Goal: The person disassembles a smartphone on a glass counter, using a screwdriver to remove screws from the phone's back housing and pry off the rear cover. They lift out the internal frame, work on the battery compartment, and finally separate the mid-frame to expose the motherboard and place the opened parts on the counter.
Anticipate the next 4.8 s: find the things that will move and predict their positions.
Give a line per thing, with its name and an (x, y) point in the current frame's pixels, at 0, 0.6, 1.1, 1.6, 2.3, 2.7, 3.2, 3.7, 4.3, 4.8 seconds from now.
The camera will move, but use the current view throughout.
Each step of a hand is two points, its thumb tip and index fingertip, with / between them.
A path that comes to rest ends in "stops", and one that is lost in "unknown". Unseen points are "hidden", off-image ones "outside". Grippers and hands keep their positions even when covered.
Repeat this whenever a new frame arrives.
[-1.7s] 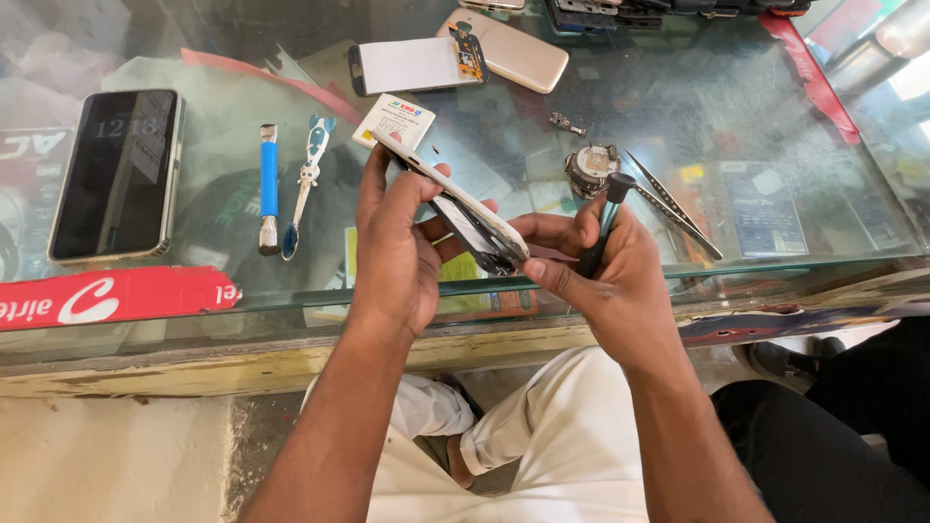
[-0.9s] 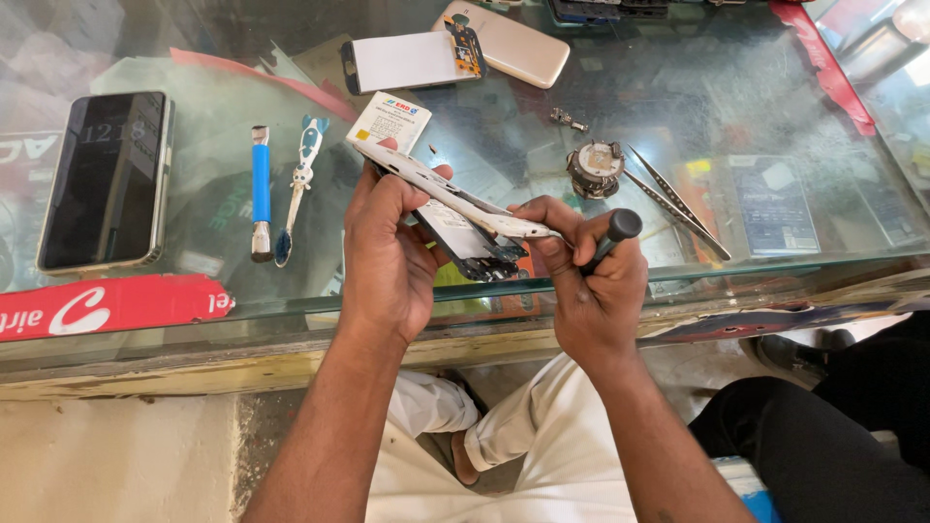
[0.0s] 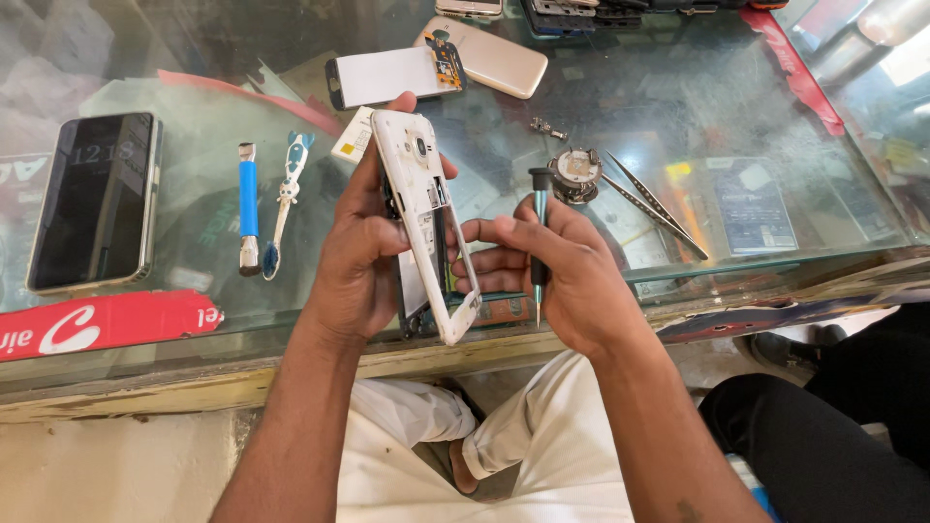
white phone rear housing: (426, 221) (446, 217) (445, 214) (465, 233) (477, 247) (480, 249) (513, 244) (505, 242) (500, 235) (503, 227)
black phone mid-frame: (408, 240) (408, 237) (411, 234) (439, 234) (439, 239) (440, 238) (480, 228) (473, 226) (460, 211) (469, 208)
black and teal screwdriver: (539, 244) (505, 218) (491, 214) (515, 203) (509, 205) (507, 210) (514, 252) (516, 239) (519, 224) (516, 234)
left hand: (400, 238)/(407, 102) (409, 209)/(455, 113) (420, 196)/(468, 112) (463, 214)/(450, 132) (470, 214)/(478, 158) (468, 218)/(486, 167) (517, 248)/(483, 147) (505, 231)/(492, 185) (489, 201)/(505, 198) (503, 203)/(511, 190)
right hand: (507, 223)/(523, 231) (453, 240)/(491, 206) (456, 234)/(470, 203) (481, 194)/(500, 182) (495, 205)/(468, 175) (502, 214)/(468, 167) (529, 205)/(484, 161) (523, 192)/(499, 168) (519, 195)/(499, 161) (519, 181)/(501, 159)

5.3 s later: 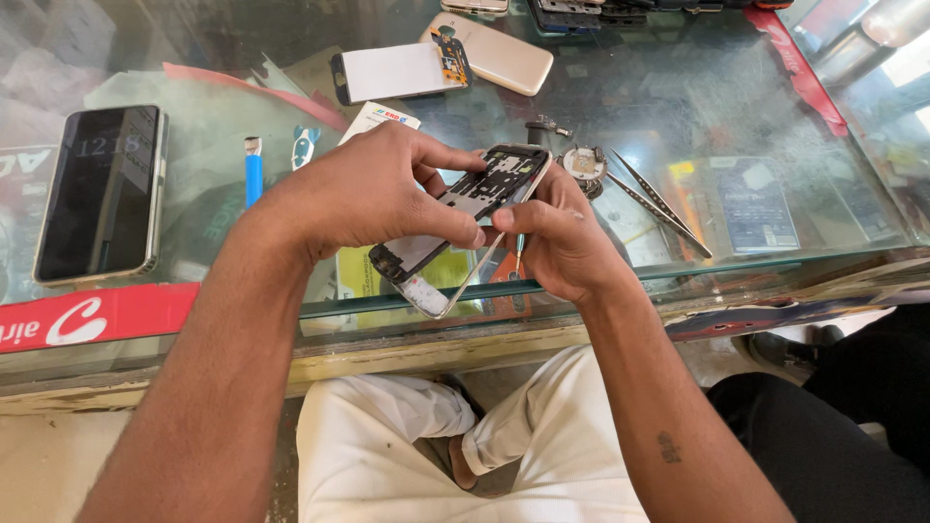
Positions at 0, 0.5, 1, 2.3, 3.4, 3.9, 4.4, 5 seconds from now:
white phone rear housing: (481, 240) (478, 234) (471, 230) (445, 215) (482, 253) (521, 247) (492, 237) (492, 239)
black phone mid-frame: (458, 212) (460, 210) (454, 211) (431, 207) (398, 223) (389, 227) (405, 228) (406, 228)
blue-green phone motherboard: hidden hidden hidden hidden (489, 213) (515, 208) (482, 209) (494, 221)
black and teal screwdriver: (520, 243) (519, 240) (559, 189) (569, 196) (566, 261) (596, 331) (584, 304) (625, 297)
left hand: (473, 247)/(487, 170) (465, 241)/(490, 169) (466, 259)/(451, 149) (436, 256)/(411, 156) (405, 228)/(410, 194) (421, 283)/(364, 200) (436, 303)/(410, 248) (486, 341)/(503, 299)
right hand: (504, 212)/(487, 165) (500, 212)/(491, 163) (552, 169)/(557, 162) (524, 188)/(563, 177) (521, 260)/(539, 244) (535, 333)/(544, 300) (533, 314)/(542, 297) (550, 317)/(610, 312)

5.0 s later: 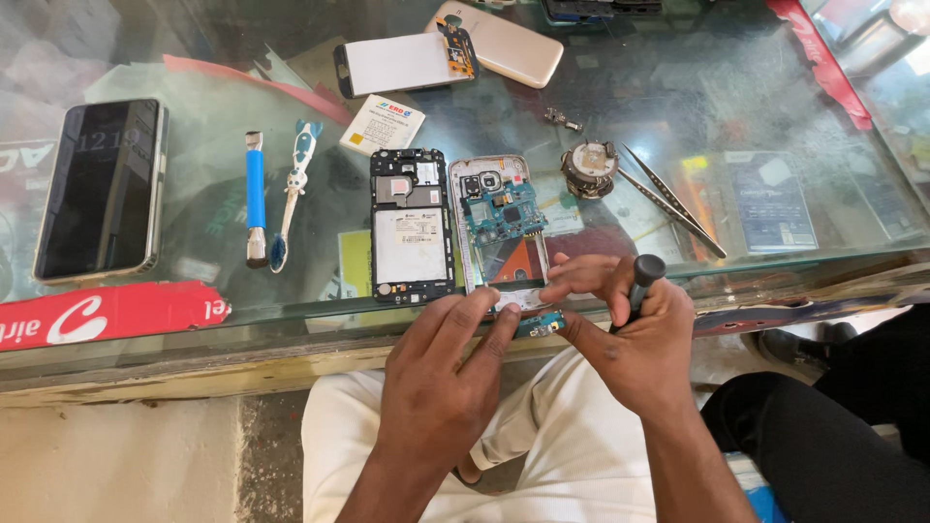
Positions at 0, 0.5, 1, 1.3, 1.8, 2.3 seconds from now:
white phone rear housing: (498, 237) (508, 239) (497, 216) stops
blue-green phone motherboard: (501, 216) (414, 202) (358, 287) (457, 217) (464, 165) (466, 166)
black and teal screwdriver: (635, 296) (647, 314) (615, 284) (614, 346) (628, 396) (711, 440)
left hand: (492, 340)/(509, 298) (381, 363)/(391, 339) (344, 423)/(347, 414) (440, 341)/(444, 327) (460, 289)/(473, 240) (376, 467)/(371, 430)
right hand: (558, 316)/(620, 311) (583, 301)/(626, 321) (552, 279)/(602, 299) (565, 328)/(599, 349) (578, 375)/(609, 387) (771, 431)/(658, 392)

